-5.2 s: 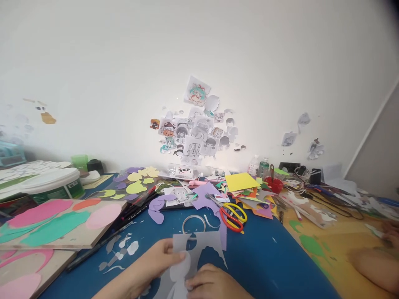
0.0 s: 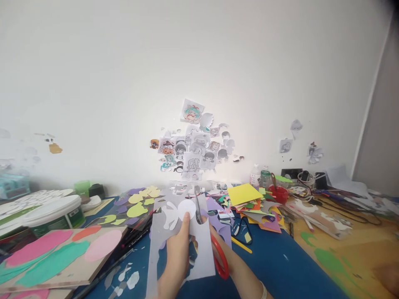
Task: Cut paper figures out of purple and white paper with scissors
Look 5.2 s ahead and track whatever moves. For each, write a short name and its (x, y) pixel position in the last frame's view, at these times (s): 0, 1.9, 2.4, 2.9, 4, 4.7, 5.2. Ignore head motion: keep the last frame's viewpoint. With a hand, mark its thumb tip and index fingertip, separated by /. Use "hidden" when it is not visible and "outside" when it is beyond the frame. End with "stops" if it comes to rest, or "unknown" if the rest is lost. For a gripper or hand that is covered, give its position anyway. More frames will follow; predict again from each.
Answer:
pale purple sheet with white paper figure: (180, 233) (178, 238) (177, 238) (172, 235) (168, 230) (167, 230) (167, 227)
left hand: (187, 212)/(184, 217) (185, 214)/(177, 215) (187, 214)/(187, 227) (186, 212)/(188, 227) (187, 211)/(185, 229) (188, 211)/(182, 230) (188, 214)/(179, 233)

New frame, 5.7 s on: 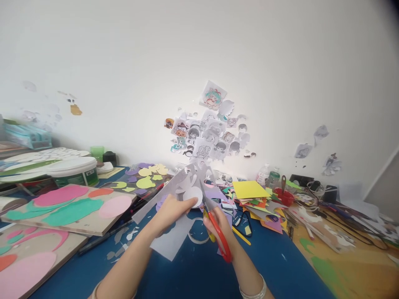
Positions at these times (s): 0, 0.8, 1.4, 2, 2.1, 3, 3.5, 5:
pale purple sheet with white paper figure: (176, 201) (173, 202) (171, 203) (170, 204) (170, 204) (177, 193) stops
right hand: (203, 215)/(200, 206) (201, 218)/(199, 207) (200, 221)/(197, 213) (200, 223)/(197, 215) (199, 224)/(197, 216) (200, 217)/(198, 209) (201, 218)/(198, 210) (198, 219)/(200, 216)

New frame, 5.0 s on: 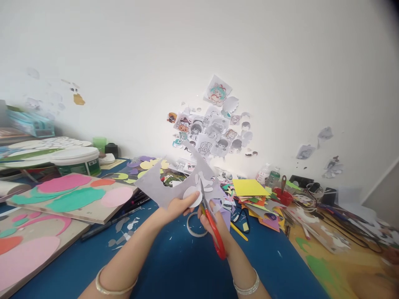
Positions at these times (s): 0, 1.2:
left hand: (201, 191)/(189, 213) (192, 188)/(191, 177)

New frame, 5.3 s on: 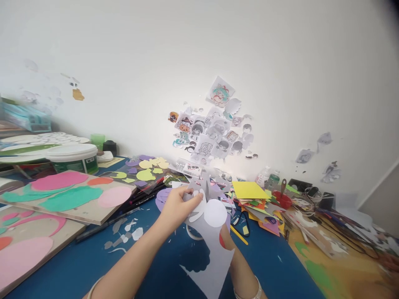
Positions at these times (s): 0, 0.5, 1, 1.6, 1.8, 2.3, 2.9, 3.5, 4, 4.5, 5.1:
pale purple sheet with white paper figure: (210, 233) (208, 233) (200, 235) (188, 241) (186, 241) (190, 228) (183, 208) (175, 188) (176, 190) (179, 191) (186, 183)
scissors with red and yellow handles: hidden hidden (214, 225) (214, 227) (214, 226) (216, 219) (209, 215) stops
left hand: (204, 193)/(194, 204) (203, 194)/(195, 203) (201, 197)/(191, 205) (198, 201)/(191, 209) (198, 201)/(189, 207) (207, 211)/(209, 201) unknown

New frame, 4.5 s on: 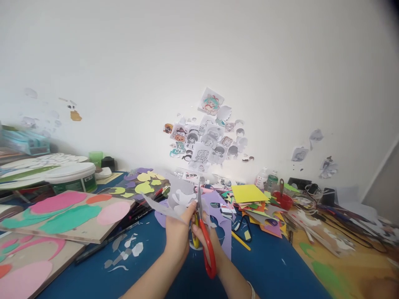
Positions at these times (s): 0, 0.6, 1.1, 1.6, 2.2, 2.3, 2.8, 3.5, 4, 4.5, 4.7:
pale purple sheet with white paper figure: (176, 202) (182, 193) (184, 186) (186, 186) (186, 186) (185, 186) (176, 184) (174, 186) (172, 182) (177, 180) (181, 180)
scissors with red and yellow handles: (203, 226) (205, 224) (207, 225) (206, 226) (206, 227) (206, 227) (210, 220) (206, 224) stops
left hand: (195, 202)/(188, 203) (198, 200)/(189, 203) (196, 203)/(191, 195) (196, 204)/(191, 194) (193, 206)/(189, 195) (192, 205)/(188, 197) (201, 206)/(197, 204) (194, 201)/(195, 206) (195, 198)/(194, 212) (195, 199)/(191, 213) (195, 199)/(188, 213)
right hand: (192, 224)/(191, 209) (195, 224)/(194, 210) (197, 229)/(194, 216) (198, 227)/(194, 218) (197, 230)/(194, 221) (197, 228)/(194, 221) (202, 218)/(199, 214) (197, 223)/(195, 213) (195, 228)/(195, 215) unknown

